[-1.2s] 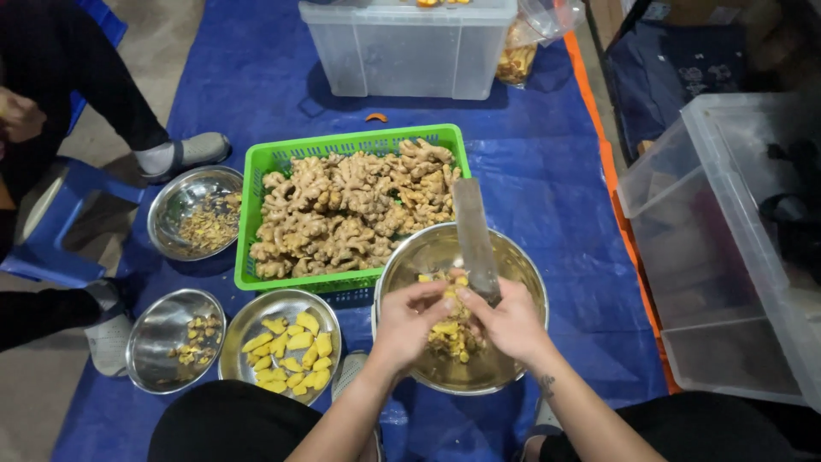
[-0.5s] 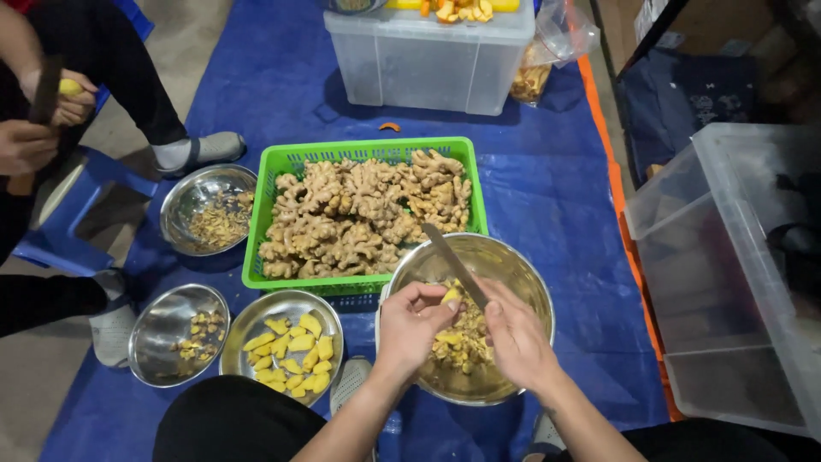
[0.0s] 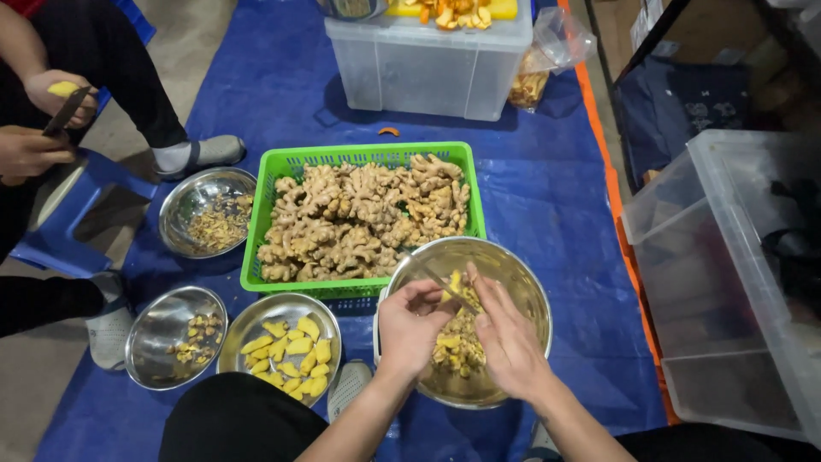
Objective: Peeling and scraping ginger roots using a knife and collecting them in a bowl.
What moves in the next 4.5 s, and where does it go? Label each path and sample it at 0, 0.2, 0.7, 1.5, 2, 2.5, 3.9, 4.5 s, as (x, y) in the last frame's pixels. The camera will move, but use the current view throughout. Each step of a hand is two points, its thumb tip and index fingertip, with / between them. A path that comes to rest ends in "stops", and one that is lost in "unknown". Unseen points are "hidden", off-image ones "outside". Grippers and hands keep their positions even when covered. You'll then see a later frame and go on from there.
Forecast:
broad-bladed knife: (448, 287) (442, 289) (449, 287) (480, 273) (450, 288) (468, 288) stops
small peeled ginger piece: (452, 286) (452, 285) (448, 290) (440, 299) (441, 315) (447, 316) stops
left hand: (461, 304)/(445, 287) (457, 309)/(446, 295) (466, 318)/(464, 306) (452, 316)/(442, 283) (448, 319)/(450, 297) (448, 325)/(455, 304) (449, 327)/(453, 307) (456, 328)/(458, 309)
right hand: (480, 314)/(473, 266) (473, 317)/(469, 270) (475, 313)/(465, 273) (506, 279)/(477, 337) (481, 306)/(459, 292) (489, 290)/(469, 349) (475, 301)/(472, 354) (473, 303)/(472, 351)

